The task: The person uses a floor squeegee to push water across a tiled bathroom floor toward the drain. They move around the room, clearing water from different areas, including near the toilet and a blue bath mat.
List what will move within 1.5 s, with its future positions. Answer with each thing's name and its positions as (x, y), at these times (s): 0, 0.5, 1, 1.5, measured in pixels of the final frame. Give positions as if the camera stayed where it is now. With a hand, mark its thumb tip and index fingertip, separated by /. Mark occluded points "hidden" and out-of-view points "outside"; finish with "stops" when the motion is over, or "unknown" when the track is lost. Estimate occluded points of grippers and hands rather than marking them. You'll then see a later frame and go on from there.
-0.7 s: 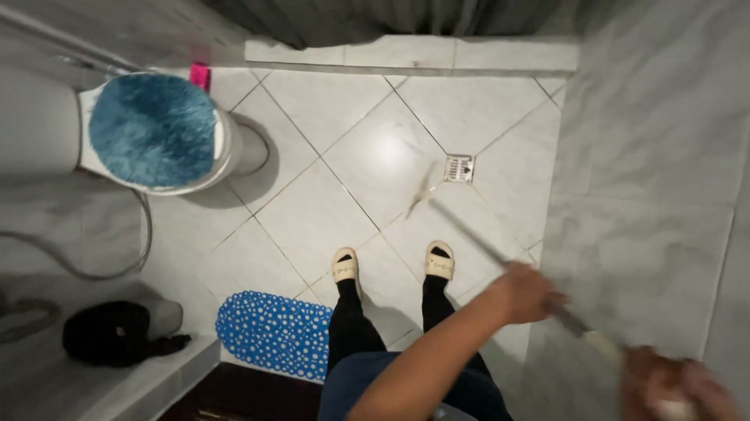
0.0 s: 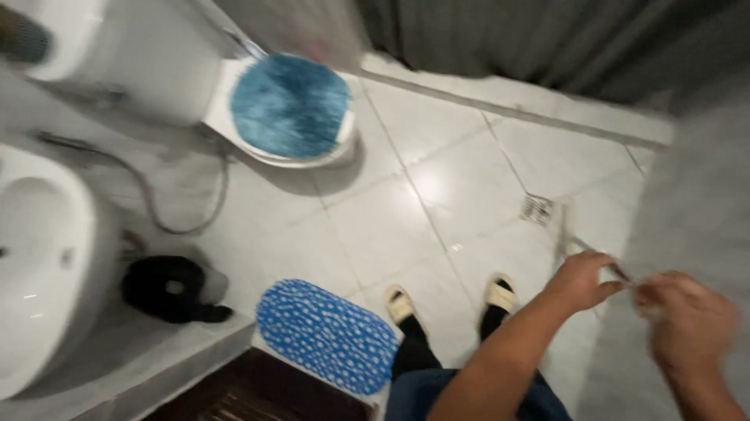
long-handled floor squeegee: (600, 258) (453, 201) (532, 216) (655, 133)
left hand: (606, 288)/(600, 278) (319, 287)/(318, 282) (366, 246)/(367, 241) (451, 192)/(452, 188)
right hand: (669, 253)/(664, 281) (481, 175)/(479, 197) (640, 201)/(623, 208) outside

